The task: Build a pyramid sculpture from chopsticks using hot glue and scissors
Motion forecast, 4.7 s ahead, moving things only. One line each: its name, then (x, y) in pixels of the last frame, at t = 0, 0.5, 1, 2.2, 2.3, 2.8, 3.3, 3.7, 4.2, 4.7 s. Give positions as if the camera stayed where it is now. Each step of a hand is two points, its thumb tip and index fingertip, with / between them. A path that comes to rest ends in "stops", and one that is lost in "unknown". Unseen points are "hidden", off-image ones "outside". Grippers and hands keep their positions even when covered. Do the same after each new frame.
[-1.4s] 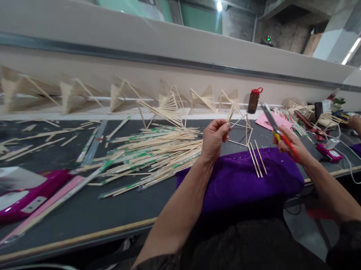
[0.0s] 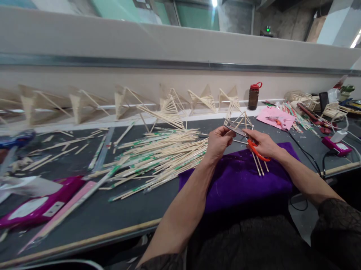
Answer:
orange-handled scissors: (247, 138) (248, 139) (250, 138) (252, 138) stops
left hand: (238, 133)/(234, 135) (235, 131)/(230, 134) (233, 130)/(232, 131) (235, 132)/(234, 134) (232, 131)/(233, 134) (234, 130)/(235, 138) (234, 130)/(236, 137) (229, 131)/(229, 137) (237, 130)/(234, 140) (230, 130)/(231, 131)
right hand: (248, 145)/(240, 132) (249, 144)/(242, 133) (250, 141)/(243, 133) (253, 143)/(245, 138) stops

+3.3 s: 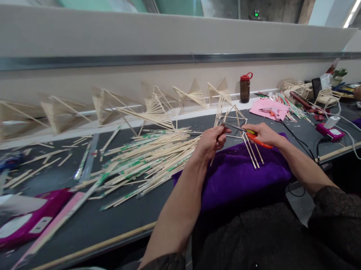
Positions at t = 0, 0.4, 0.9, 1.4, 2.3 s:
left hand: (225, 126)/(228, 132) (220, 127)/(221, 133) (227, 125)/(225, 136) (221, 126)/(222, 127) (226, 126)/(224, 131)

